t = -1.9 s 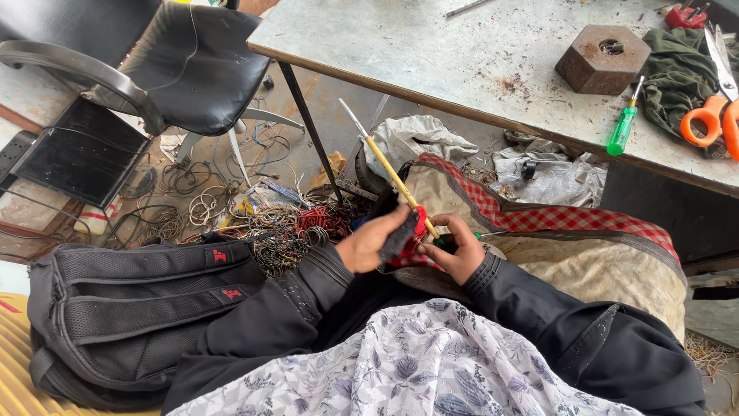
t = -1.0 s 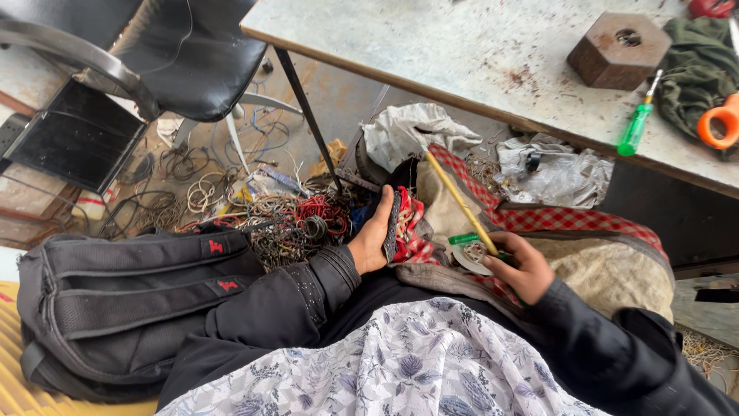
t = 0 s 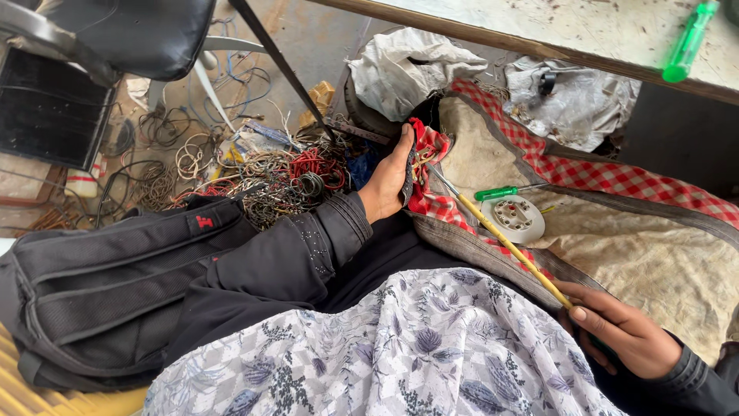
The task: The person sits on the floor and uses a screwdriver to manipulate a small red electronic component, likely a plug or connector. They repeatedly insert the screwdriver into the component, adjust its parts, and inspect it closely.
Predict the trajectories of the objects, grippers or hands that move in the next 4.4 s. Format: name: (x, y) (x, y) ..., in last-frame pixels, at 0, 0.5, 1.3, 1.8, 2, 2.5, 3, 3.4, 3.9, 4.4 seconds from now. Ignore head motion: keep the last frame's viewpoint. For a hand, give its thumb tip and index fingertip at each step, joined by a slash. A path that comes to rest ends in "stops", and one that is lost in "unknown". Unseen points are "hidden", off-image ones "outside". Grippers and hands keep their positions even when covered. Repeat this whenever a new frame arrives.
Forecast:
long yellow-shafted screwdriver with green handle: (531, 268) (523, 252) (541, 264) (537, 263) stops
left hand: (406, 125)/(437, 137) (422, 129)/(449, 141) (415, 127)/(442, 141) (417, 126)/(445, 143) (419, 129)/(443, 145) (427, 139)/(436, 155) (425, 136)/(436, 148) (425, 136)/(436, 148) (417, 138)/(434, 151) (418, 141)/(431, 157)
right hand: (575, 309)/(550, 284) (570, 302)/(552, 279) (605, 325)/(570, 289) (601, 322)/(573, 284) (602, 323)/(571, 284) (601, 319)/(573, 283) (600, 317)/(569, 282) (596, 316)/(565, 281) (595, 312)/(563, 278) (595, 308)/(565, 278)

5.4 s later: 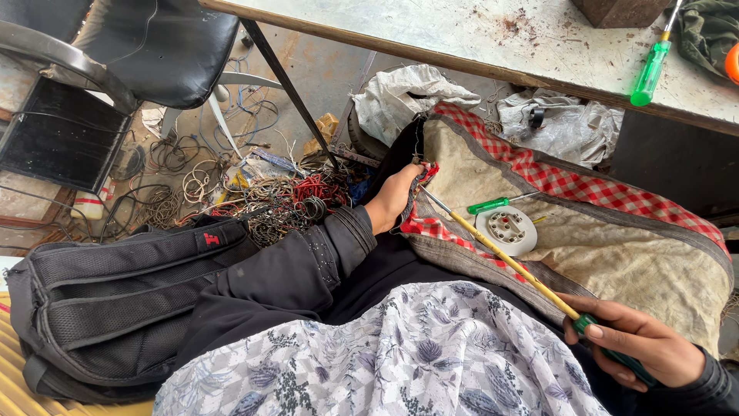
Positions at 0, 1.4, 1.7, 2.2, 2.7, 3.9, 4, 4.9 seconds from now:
long yellow-shafted screwdriver with green handle: (532, 281) (539, 294) (534, 263) (542, 289) (541, 290) (534, 293) (534, 293) (539, 272)
left hand: (417, 166)/(432, 176) (427, 181)/(439, 194) (422, 173)/(426, 190) (421, 175)/(434, 188) (418, 171)/(431, 185) (420, 173)/(433, 189) (420, 173)/(435, 188) (422, 177)/(423, 195)
right hand: (596, 330)/(562, 300) (596, 346)/(571, 323) (607, 327)/(582, 278) (601, 340)/(584, 318) (593, 357)/(579, 304) (586, 358)/(573, 316) (584, 358)/(570, 315) (614, 346)/(585, 295)

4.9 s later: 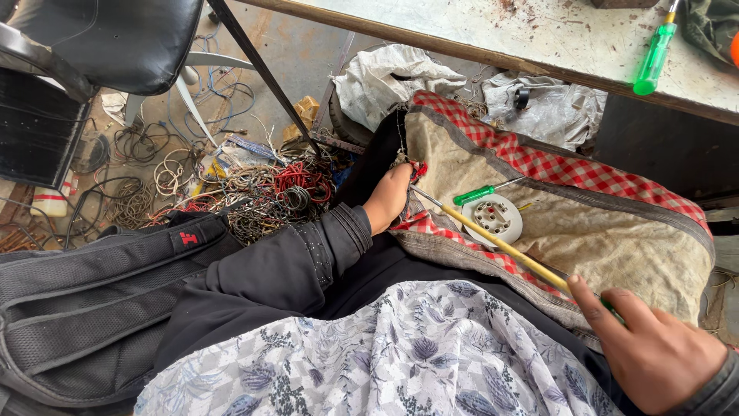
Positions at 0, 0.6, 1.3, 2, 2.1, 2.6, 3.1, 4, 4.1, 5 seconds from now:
long yellow-shafted screwdriver with green handle: (528, 260) (548, 287) (553, 252) (546, 272) (549, 268) (542, 258) (526, 297) (520, 293) (520, 293) (534, 282)
small red electrical component: (412, 179) (418, 191) (414, 183) (417, 180) (417, 181) (419, 184) (413, 185) (412, 185) (412, 184) (433, 202)
beige cloth with red checked border: (557, 231) (557, 234) (556, 232) (560, 236) (561, 237) (563, 242) stops
left hand: (408, 166)/(409, 185) (417, 183)/(420, 183) (412, 167)/(425, 181) (409, 149)/(432, 164) (407, 146)/(420, 156) (423, 155)/(438, 175) (415, 151)/(432, 164) (415, 151)/(432, 165) (415, 151)/(432, 164) (440, 177)/(448, 189)
right hand: (601, 330)/(573, 281) (621, 328)/(605, 315) (619, 291)/(628, 258) (624, 334)/(607, 305) (615, 332)/(594, 303) (585, 325)/(568, 298) (571, 348)/(547, 328) (569, 339)/(541, 324) (569, 338)/(542, 324) (573, 340)/(561, 302)

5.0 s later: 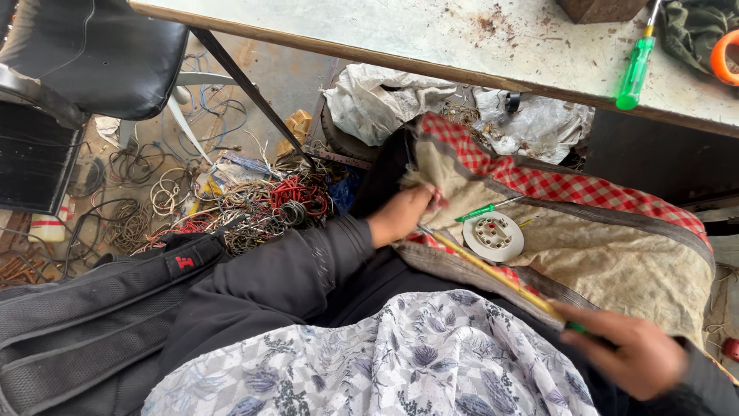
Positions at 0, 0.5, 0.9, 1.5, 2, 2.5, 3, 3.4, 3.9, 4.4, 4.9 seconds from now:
long yellow-shafted screwdriver with green handle: (517, 289) (536, 299) (512, 309) (512, 308) (626, 255) (558, 293) (516, 330) (516, 330) (544, 280) (554, 278) (542, 269)
small red electrical component: (426, 211) (411, 194) (405, 196) (406, 197) (408, 199) (401, 198) (390, 187) (378, 190) (364, 194) (398, 193) (362, 201)
beige cloth with red checked border: (560, 243) (560, 246) (560, 247) (562, 249) (548, 247) (537, 243) (539, 247) (533, 249) (533, 249) (545, 244) (547, 219)
left hand: (432, 186)/(440, 198) (415, 160)/(440, 173) (419, 152)/(442, 167) (417, 154)/(438, 168) (419, 157)/(441, 169) (417, 153)/(437, 169) (383, 140)/(402, 158) (298, 71)/(337, 69) (386, 106)/(365, 90) (416, 197)/(398, 151) (379, 215)/(363, 192)
right hand: (570, 344)/(555, 305) (584, 361)/(577, 322) (571, 374)/(551, 340) (566, 359)/(541, 339) (612, 339)/(578, 305) (631, 335)/(618, 304) (547, 309)/(536, 274) (380, 221)/(377, 185) (557, 300)/(560, 270) (574, 296)/(570, 274) (576, 298)/(577, 274)

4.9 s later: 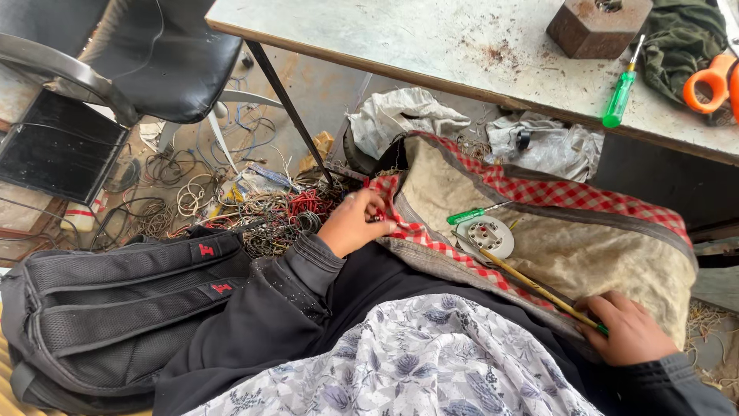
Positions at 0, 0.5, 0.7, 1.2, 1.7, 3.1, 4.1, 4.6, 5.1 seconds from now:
long yellow-shafted screwdriver with green handle: (545, 295) (554, 303) (594, 324) stops
small red electrical component: (375, 213) (387, 201) (423, 233) (489, 256) (489, 258) (477, 274) (465, 264) (465, 249) (468, 254)
left hand: (391, 228)/(377, 206) (392, 209)/(392, 202) (431, 243)/(440, 231) (469, 247)/(473, 214) (469, 241)/(481, 237) (472, 269)/(478, 264) (466, 255)/(483, 273) (471, 264)/(484, 264) (474, 268)/(484, 268)
right hand: (577, 327)/(579, 303) (607, 343)/(596, 311) (538, 300)/(530, 257) (497, 271)/(491, 257) (499, 283)/(497, 258) (500, 273)/(490, 266) (502, 283)/(500, 272) (499, 285)/(497, 284) (502, 285)/(500, 270)

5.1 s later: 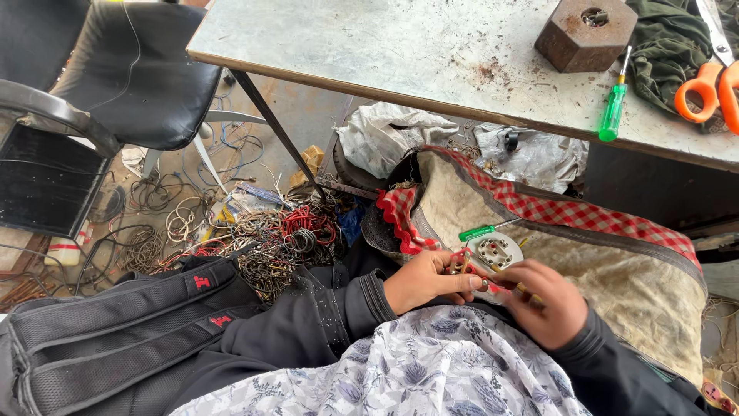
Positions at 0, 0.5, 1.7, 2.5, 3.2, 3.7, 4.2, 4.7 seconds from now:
small red electrical component: (469, 270) (469, 266) (468, 264) (466, 252) (468, 254) (465, 256) (465, 254) (469, 249)
left hand: (475, 282)/(485, 279) (471, 276)/(478, 272) (469, 274)/(475, 273) (465, 262)/(473, 260) stops
right hand: (505, 296)/(502, 281) (495, 299)/(490, 286) (488, 300)/(483, 285) (491, 297)/(483, 275) (488, 298)/(479, 276) stops

